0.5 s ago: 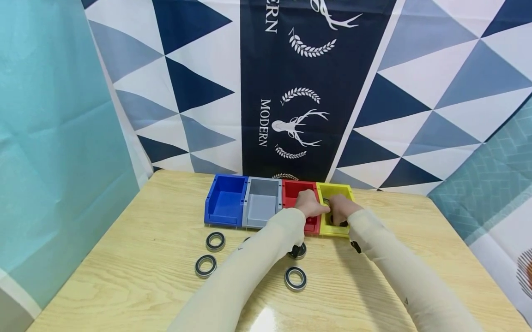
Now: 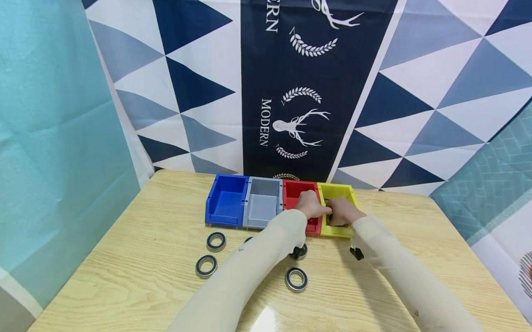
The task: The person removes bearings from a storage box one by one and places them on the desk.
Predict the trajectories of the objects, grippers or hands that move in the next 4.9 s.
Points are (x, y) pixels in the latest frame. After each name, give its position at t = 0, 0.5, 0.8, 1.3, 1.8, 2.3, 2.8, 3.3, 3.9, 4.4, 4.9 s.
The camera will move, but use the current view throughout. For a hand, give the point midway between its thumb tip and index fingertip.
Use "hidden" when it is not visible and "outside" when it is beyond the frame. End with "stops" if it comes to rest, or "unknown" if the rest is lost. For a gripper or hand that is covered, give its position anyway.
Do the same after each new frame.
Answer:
black and silver ring bearing: hidden (331, 217) (332, 216) (333, 217) (336, 218) (337, 218) (340, 219) (341, 222) (344, 228) (346, 233) (344, 237)

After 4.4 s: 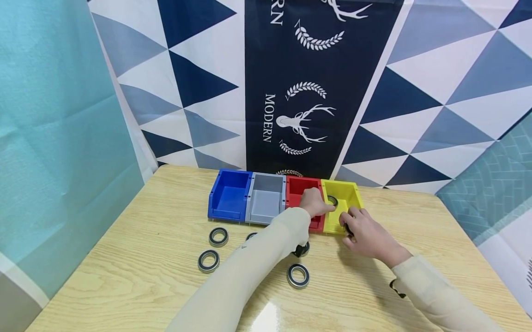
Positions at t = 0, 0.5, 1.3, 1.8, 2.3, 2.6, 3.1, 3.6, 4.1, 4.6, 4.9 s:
black and silver ring bearing: (349, 231) (348, 235) (343, 239) (340, 243) (338, 248) (339, 250) (340, 252) (339, 252) (341, 252) stops
right hand: (353, 232) (351, 235) (346, 241) (343, 244) (342, 249) (341, 253) (343, 255) (343, 255) (342, 253) (350, 221) (347, 208)

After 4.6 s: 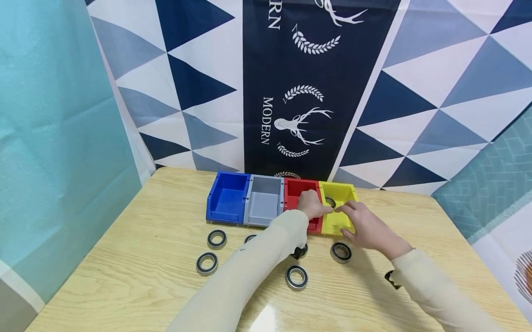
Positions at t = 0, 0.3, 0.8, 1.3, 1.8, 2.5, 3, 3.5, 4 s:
right hand: (347, 222) (345, 209) (336, 206) (334, 207) (333, 206) (333, 207) (334, 207) (340, 208) (342, 206)

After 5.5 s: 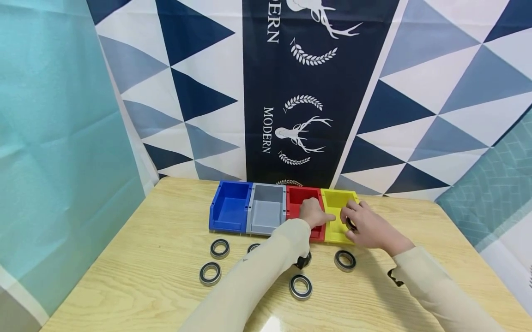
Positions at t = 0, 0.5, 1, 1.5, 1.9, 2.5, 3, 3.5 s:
black and silver ring bearing: (351, 224) (351, 237) (349, 252) (346, 266) (345, 273) (346, 288) (346, 292) hidden
right hand: (355, 227) (355, 240) (351, 253) (348, 268) (345, 276) (345, 292) (345, 296) unknown

